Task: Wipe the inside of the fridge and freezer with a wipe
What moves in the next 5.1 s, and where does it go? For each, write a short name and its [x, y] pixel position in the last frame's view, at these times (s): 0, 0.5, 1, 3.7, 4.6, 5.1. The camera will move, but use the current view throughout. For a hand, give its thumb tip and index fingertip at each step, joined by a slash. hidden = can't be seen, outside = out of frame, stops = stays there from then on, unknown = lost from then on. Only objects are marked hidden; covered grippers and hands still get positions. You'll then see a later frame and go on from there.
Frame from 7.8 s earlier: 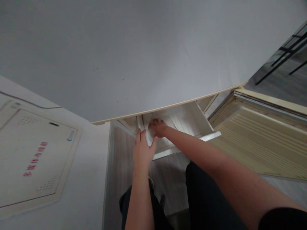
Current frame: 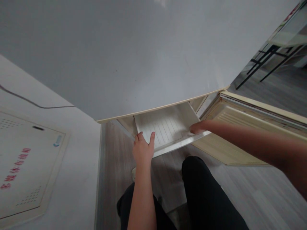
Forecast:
white cleaning wipe: [191, 134] [186, 119] [182, 106] [192, 114] [152, 142] [165, 143]
left hand: [153, 133]/[142, 132] [153, 133]/[142, 132] [153, 134]/[141, 132] [154, 134]/[141, 132] [140, 135]/[140, 133] [146, 133]/[140, 132]

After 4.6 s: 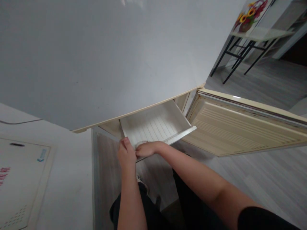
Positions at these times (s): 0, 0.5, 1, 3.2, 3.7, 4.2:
white cleaning wipe: [140, 146] [154, 145] hidden hidden hidden [175, 142]
left hand: [126, 140]/[127, 138] [132, 138]/[127, 137] [132, 138]/[127, 138] unknown
right hand: [136, 157]/[139, 160] [157, 148]/[158, 146] unknown

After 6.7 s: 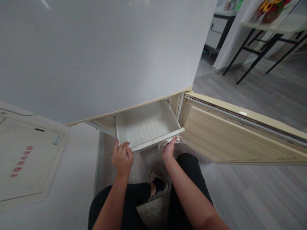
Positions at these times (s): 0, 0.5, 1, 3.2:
white cleaning wipe: hidden [174, 139] [158, 148] hidden

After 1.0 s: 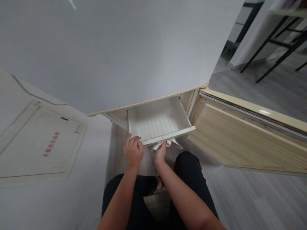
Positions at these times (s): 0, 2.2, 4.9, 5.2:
white cleaning wipe: [166, 144] hidden [161, 132] [167, 135]
right hand: [166, 140]/[160, 137] [133, 156]/[125, 154] [172, 138]/[169, 133] [177, 138]/[170, 135]

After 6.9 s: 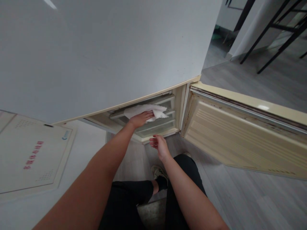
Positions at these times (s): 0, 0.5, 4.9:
white cleaning wipe: [146, 112] hidden [140, 131]
white plastic freezer drawer: [151, 123] [151, 123] [158, 123]
right hand: [156, 135]/[153, 136] [154, 138]/[153, 138] [154, 148]/[153, 144]

